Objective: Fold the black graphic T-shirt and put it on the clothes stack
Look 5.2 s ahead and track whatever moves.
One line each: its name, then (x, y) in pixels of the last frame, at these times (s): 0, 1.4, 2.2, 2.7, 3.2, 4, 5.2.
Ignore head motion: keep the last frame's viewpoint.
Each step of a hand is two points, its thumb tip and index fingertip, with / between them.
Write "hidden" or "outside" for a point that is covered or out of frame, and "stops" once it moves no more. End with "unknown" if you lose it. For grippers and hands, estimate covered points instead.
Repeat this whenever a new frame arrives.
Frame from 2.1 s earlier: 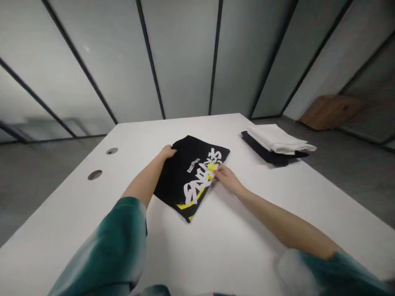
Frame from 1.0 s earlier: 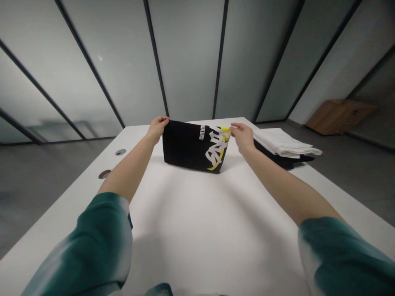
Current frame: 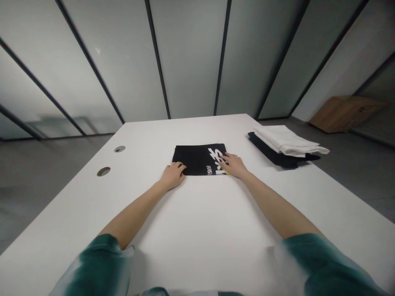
left hand: (182, 174)/(186, 169) (185, 165)/(180, 157) (186, 164)/(184, 157) (193, 174)/(188, 161) (200, 188)/(197, 175) (193, 185)/(197, 179) (178, 153)/(173, 146)
right hand: (219, 163)/(219, 158) (220, 159)/(222, 160) (225, 162)/(223, 160) (213, 172)/(210, 164) (210, 183)/(207, 168) (223, 172)/(214, 168) (212, 161)/(209, 151)

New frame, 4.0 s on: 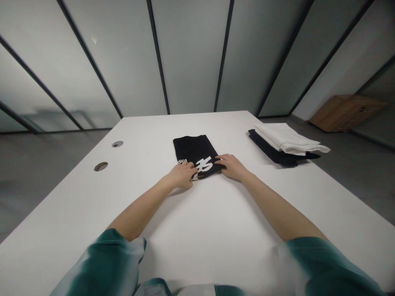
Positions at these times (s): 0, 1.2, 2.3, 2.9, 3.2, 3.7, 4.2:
left hand: (192, 182)/(197, 175) (177, 149)/(172, 142) (183, 158)/(178, 150) (180, 156)/(175, 146) (188, 164)/(184, 154) (183, 160)/(178, 157) (182, 154)/(177, 153)
right hand: (222, 169)/(213, 165) (212, 158)/(209, 148) (208, 161)/(207, 152) (209, 162)/(211, 150) (209, 164)/(208, 152) (209, 161)/(212, 157) (210, 156)/(211, 152)

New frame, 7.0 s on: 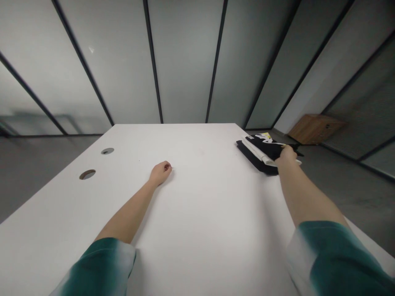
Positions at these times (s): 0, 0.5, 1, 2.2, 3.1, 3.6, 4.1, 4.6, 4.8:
left hand: (170, 168)/(171, 168) (170, 169)/(171, 168) (170, 168)/(171, 168) (179, 173)/(171, 163) unknown
right hand: (281, 147)/(287, 147) (281, 154)/(284, 155) (267, 150)/(267, 156) (205, 172)/(209, 162) (202, 174)/(208, 163) (202, 174)/(207, 163) (202, 174)/(208, 163) (203, 177)/(209, 166) (203, 178)/(209, 167)

